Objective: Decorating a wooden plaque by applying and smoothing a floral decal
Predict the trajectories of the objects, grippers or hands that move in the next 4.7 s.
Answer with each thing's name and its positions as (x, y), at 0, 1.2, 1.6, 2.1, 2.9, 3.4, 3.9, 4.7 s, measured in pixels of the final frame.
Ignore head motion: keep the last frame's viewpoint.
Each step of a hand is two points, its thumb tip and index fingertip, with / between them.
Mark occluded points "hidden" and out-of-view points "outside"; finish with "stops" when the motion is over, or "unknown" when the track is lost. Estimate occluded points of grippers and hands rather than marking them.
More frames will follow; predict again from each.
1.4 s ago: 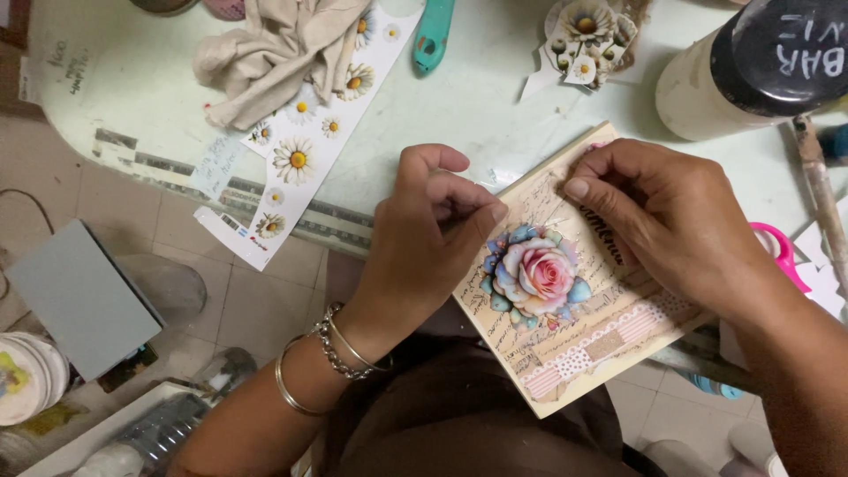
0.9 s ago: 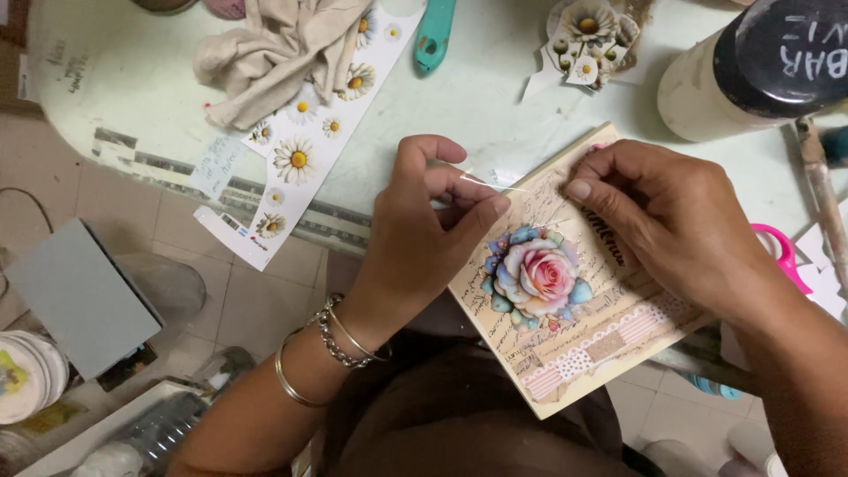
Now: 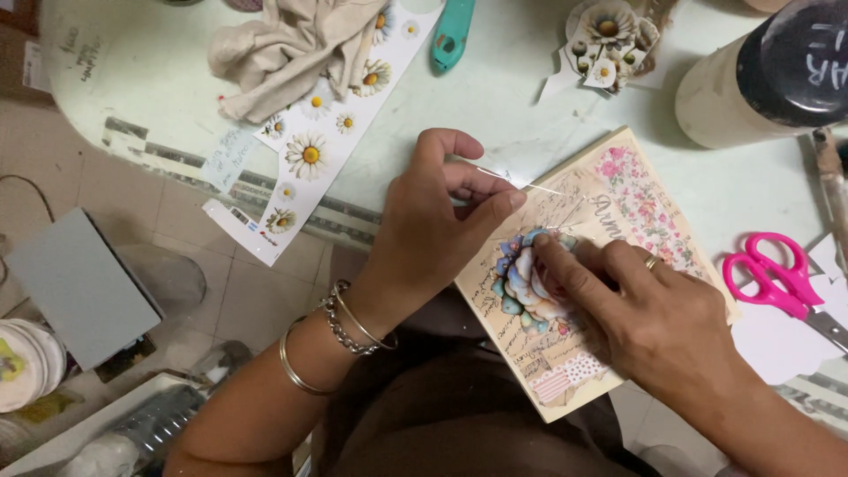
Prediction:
clear plastic transfer film: (533, 209) (533, 204) (529, 204) (522, 225) (527, 206) stops
left hand: (522, 197)/(479, 160) (519, 193)/(482, 153) (515, 191)/(485, 160) (503, 265)/(494, 206) (533, 212)/(519, 163) (532, 200)/(503, 177) (524, 197)/(500, 181) (529, 201)/(507, 193)

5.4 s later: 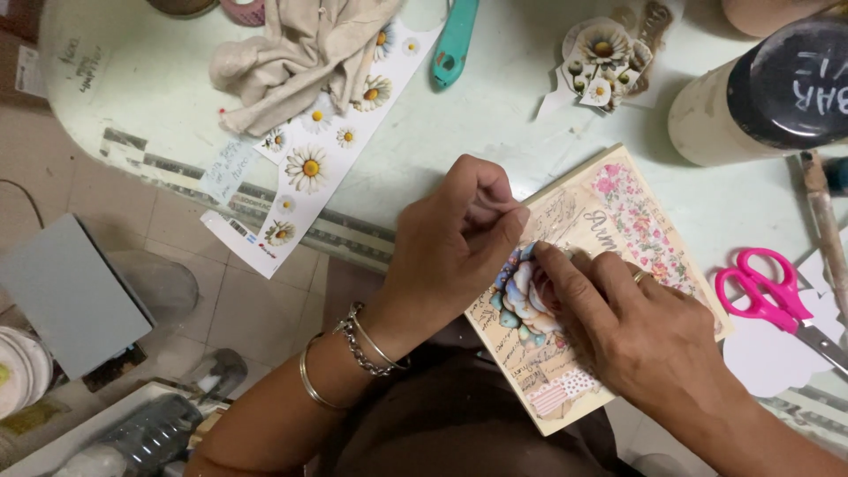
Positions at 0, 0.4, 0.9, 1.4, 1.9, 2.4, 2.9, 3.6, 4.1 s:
clear plastic transfer film: (526, 212) (527, 210) (526, 210) (523, 211) (519, 208) (508, 202) (492, 195) (481, 190) (475, 181)
left hand: (523, 210)/(500, 206) (521, 208)/(501, 198) (523, 209)/(501, 198) (518, 207)/(497, 200) (516, 204)/(492, 199) (503, 197)/(486, 191) (484, 182)/(474, 180) (477, 185)/(469, 180) (475, 185)/(468, 176)
right hand: (552, 291)/(544, 242) (549, 293)/(543, 245) (553, 292)/(542, 248) (551, 292)/(542, 243) (548, 293)/(538, 245) (551, 290)/(540, 247) (557, 292)/(538, 242) (560, 300)/(539, 239) (544, 290)/(554, 270)

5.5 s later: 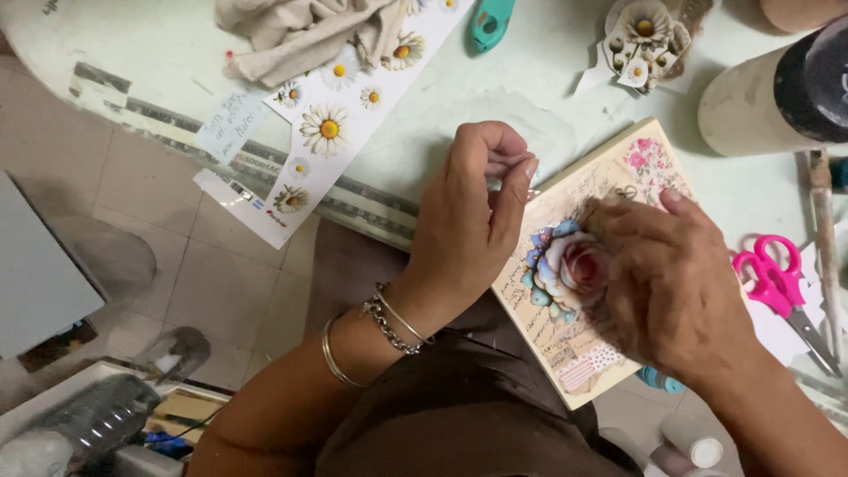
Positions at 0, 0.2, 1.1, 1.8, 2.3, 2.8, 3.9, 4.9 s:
left hand: (529, 164)/(516, 153) (529, 165)/(519, 155) (533, 163)/(531, 143) (529, 165)/(513, 127) (531, 162)/(519, 129) (538, 164)/(523, 124) (578, 202)/(538, 130) (566, 189)/(534, 131)
right hand: (618, 277)/(614, 292) (574, 298)/(596, 277) (628, 258)/(627, 235) (614, 303)/(637, 194) (598, 327)/(594, 228) (594, 388)/(618, 281) (597, 373)/(626, 265) (596, 352)/(623, 266)

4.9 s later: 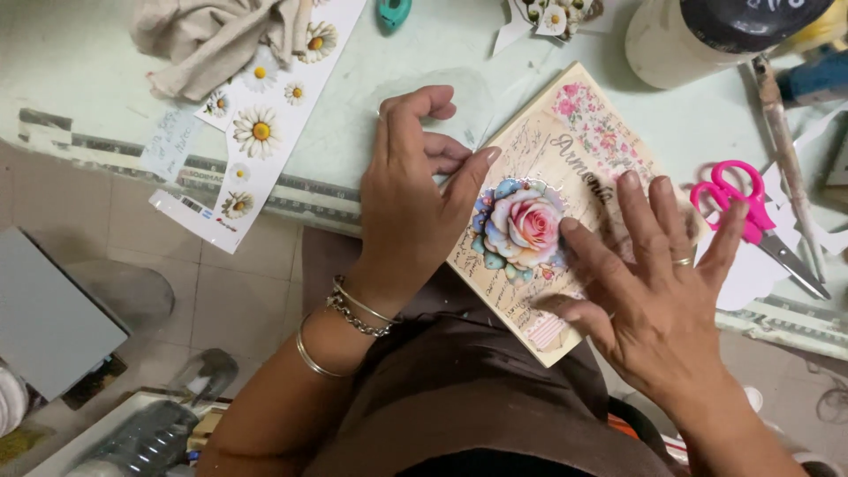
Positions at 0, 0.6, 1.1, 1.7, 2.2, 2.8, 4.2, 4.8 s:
wooden plaque with rose decal: (566, 213) (554, 225) (504, 193) stops
clear plastic transfer film: (448, 119) (395, 194) (377, 299) (326, 278) (320, 267) (324, 270) (343, 302) (368, 311)
left hand: (491, 151)/(447, 98) (435, 215)/(394, 167) (432, 346)/(398, 314) (331, 291)/(317, 297) (331, 286)/(319, 283) (332, 288)/(323, 284) (350, 308)/(330, 312) (352, 309)/(400, 281)
right hand: (552, 309)/(567, 219) (553, 379)/(615, 320) (607, 281)/(626, 209) (517, 298)/(532, 217) (506, 293)/(516, 202) (510, 281)/(511, 197) (496, 265)/(514, 202) (516, 324)/(523, 234)

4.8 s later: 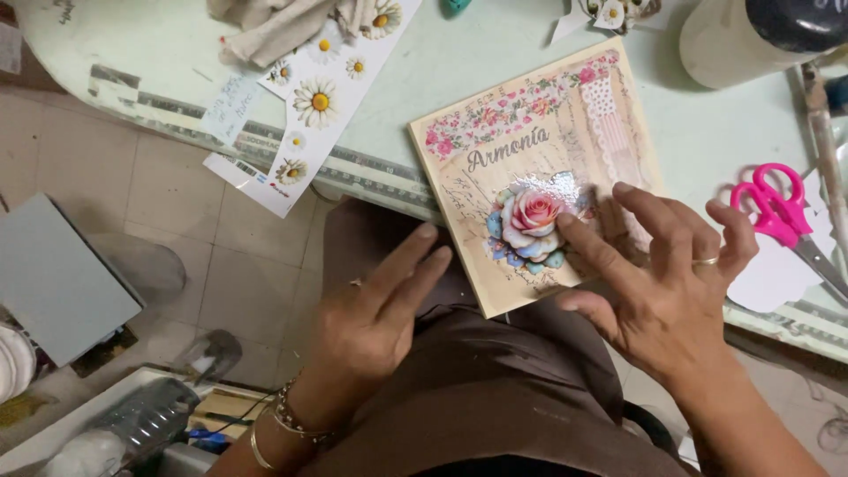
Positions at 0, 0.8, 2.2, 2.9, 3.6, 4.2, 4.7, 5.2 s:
clear plastic transfer film: (411, 281) (428, 251) hidden hidden (472, 407) (438, 467) outside outside
left hand: (393, 279)/(445, 253) (440, 280)/(492, 239) (406, 304)/(481, 256) (424, 297)/(488, 265) (465, 438)/(438, 386) outside/(361, 460) outside outside
right hand: (553, 304)/(564, 218) (536, 270)/(560, 177) (507, 328)/(529, 263) (503, 317)/(507, 259) (485, 446)/(490, 392) (472, 451)/(466, 425) outside/(459, 465) (474, 476)/(485, 469)

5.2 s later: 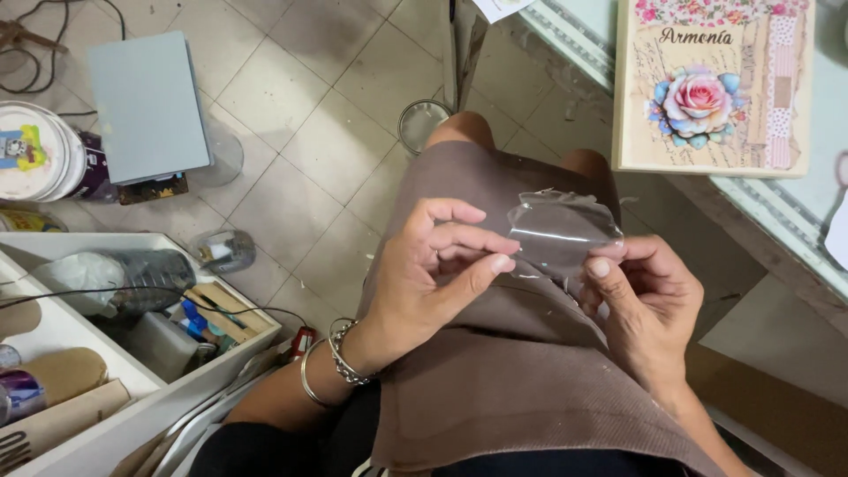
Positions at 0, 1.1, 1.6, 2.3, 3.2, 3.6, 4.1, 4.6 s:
clear plastic transfer film: (563, 238) (601, 260) (734, 229) (618, 193) (536, 122) (642, 166) (727, 194) (728, 197)
left hand: (504, 262)/(478, 224) (579, 286)/(582, 273) (640, 237)/(643, 220) (651, 196)/(663, 155) (510, 138)/(510, 85) (619, 171)/(643, 124) (718, 186)/(714, 145) (748, 218)/(748, 140)
right hand: (595, 258)/(602, 261) (610, 335)/(604, 310) (751, 252)/(739, 252) (604, 219)/(605, 216) (584, 130)/(604, 116) (670, 172)/(669, 165) (758, 196)/(748, 204) (756, 183)/(750, 203)

